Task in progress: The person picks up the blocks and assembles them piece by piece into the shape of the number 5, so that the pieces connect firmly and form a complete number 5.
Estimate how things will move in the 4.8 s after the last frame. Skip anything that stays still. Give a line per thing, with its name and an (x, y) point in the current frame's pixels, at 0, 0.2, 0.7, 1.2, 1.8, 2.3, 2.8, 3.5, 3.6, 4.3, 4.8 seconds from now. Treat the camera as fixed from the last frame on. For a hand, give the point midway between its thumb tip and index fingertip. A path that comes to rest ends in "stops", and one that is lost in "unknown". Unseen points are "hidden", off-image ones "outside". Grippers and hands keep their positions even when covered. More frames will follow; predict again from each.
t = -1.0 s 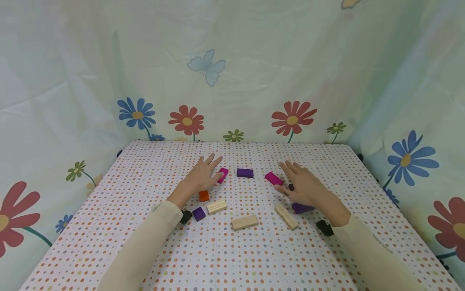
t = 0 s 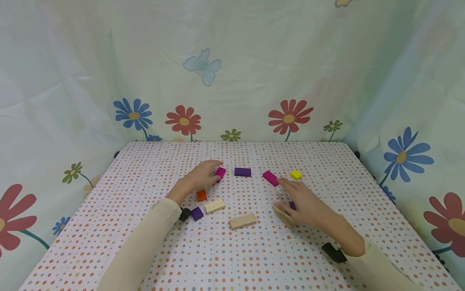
magenta rectangular block: (220, 174) (220, 174) (220, 174) (220, 174) (220, 175) (220, 175) (219, 178) (226, 183) (226, 184) (232, 187) (234, 187)
plain wooden block: (283, 215) (283, 215) (283, 215) (282, 215) (284, 214) (284, 215) (283, 215) (274, 204) (272, 202) (263, 193) (261, 188)
left hand: (232, 170) (232, 171) (232, 172) (231, 174) (231, 175) (230, 175) (229, 178) (236, 184) (238, 185) (243, 188) (245, 188)
right hand: (287, 191) (289, 194) (293, 205) (296, 216) (296, 221) (295, 222) (294, 221) (286, 208) (285, 206) (278, 195) (275, 189)

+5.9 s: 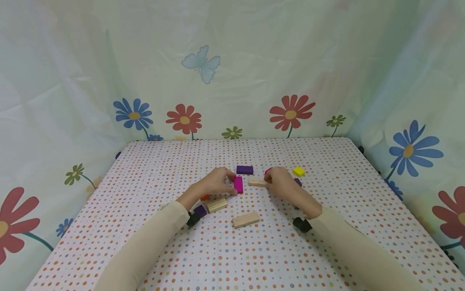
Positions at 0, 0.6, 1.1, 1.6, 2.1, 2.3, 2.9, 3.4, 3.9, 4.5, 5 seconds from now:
striped-grain wooden block: (217, 205) (217, 205) (217, 205) (217, 205) (217, 205) (217, 205) (217, 204) (218, 204) (225, 204) stops
plain wooden block: (246, 219) (246, 219) (246, 219) (246, 219) (246, 219) (246, 219) (245, 219) (245, 219) (251, 213) (260, 207) (261, 206)
left hand: (247, 184) (249, 183) (249, 183) (248, 177) (239, 181) (237, 188) (235, 202) (234, 203) (240, 203) stops
right hand: (275, 182) (271, 179) (271, 178) (270, 178) (261, 201) (258, 212) (256, 220) (257, 220) (264, 214) (273, 207) (275, 207)

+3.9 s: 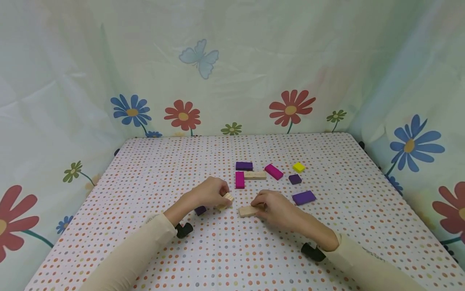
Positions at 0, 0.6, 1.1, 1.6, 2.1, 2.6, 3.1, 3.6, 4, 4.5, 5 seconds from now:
striped-grain wooden block: (225, 200) (229, 201) (229, 201) (230, 202) (233, 199) (237, 197) (239, 195) stops
plain wooden block: (251, 210) (260, 204) (261, 203) (261, 202) (261, 202) (260, 200) (259, 198) stops
right hand: (264, 211) (273, 204) (275, 204) (278, 204) (278, 203) (276, 200) (274, 198) (276, 197) (275, 197) stops

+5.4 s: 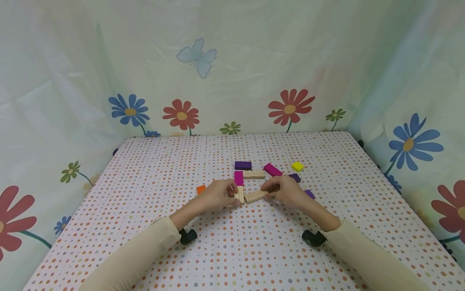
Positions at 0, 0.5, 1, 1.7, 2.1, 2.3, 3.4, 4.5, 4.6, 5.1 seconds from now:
magenta rectangular block: (272, 170) (272, 170) (271, 171) (271, 169) (272, 167) (273, 168) (278, 203) stops
right hand: (273, 193) (283, 173) (285, 167) (282, 169) (283, 168) (285, 168) (287, 205) stops

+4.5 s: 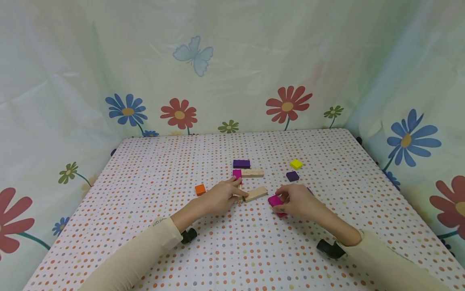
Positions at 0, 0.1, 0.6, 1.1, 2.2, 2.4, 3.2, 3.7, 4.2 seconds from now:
small dark purple square block: (292, 176) (292, 176) (292, 176) (292, 176) (292, 176) (292, 176) (291, 176) (283, 173) (273, 173)
right hand: (285, 203) (285, 203) (286, 204) (285, 205) (287, 197) (293, 185) (301, 175) (292, 172) (284, 171)

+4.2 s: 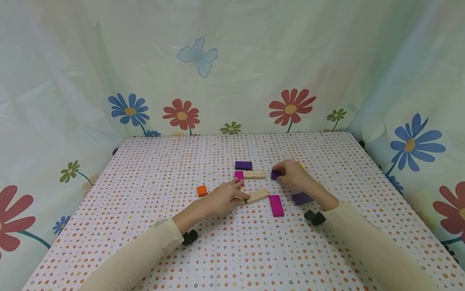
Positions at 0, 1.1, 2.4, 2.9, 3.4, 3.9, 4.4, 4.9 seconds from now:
small yellow square block: (303, 166) (303, 166) (297, 166) (286, 177) (280, 186) (280, 187) (275, 189) (273, 190)
right hand: (286, 174) (278, 174) (307, 165) (294, 178) (288, 187) (289, 186) (285, 187) (282, 189)

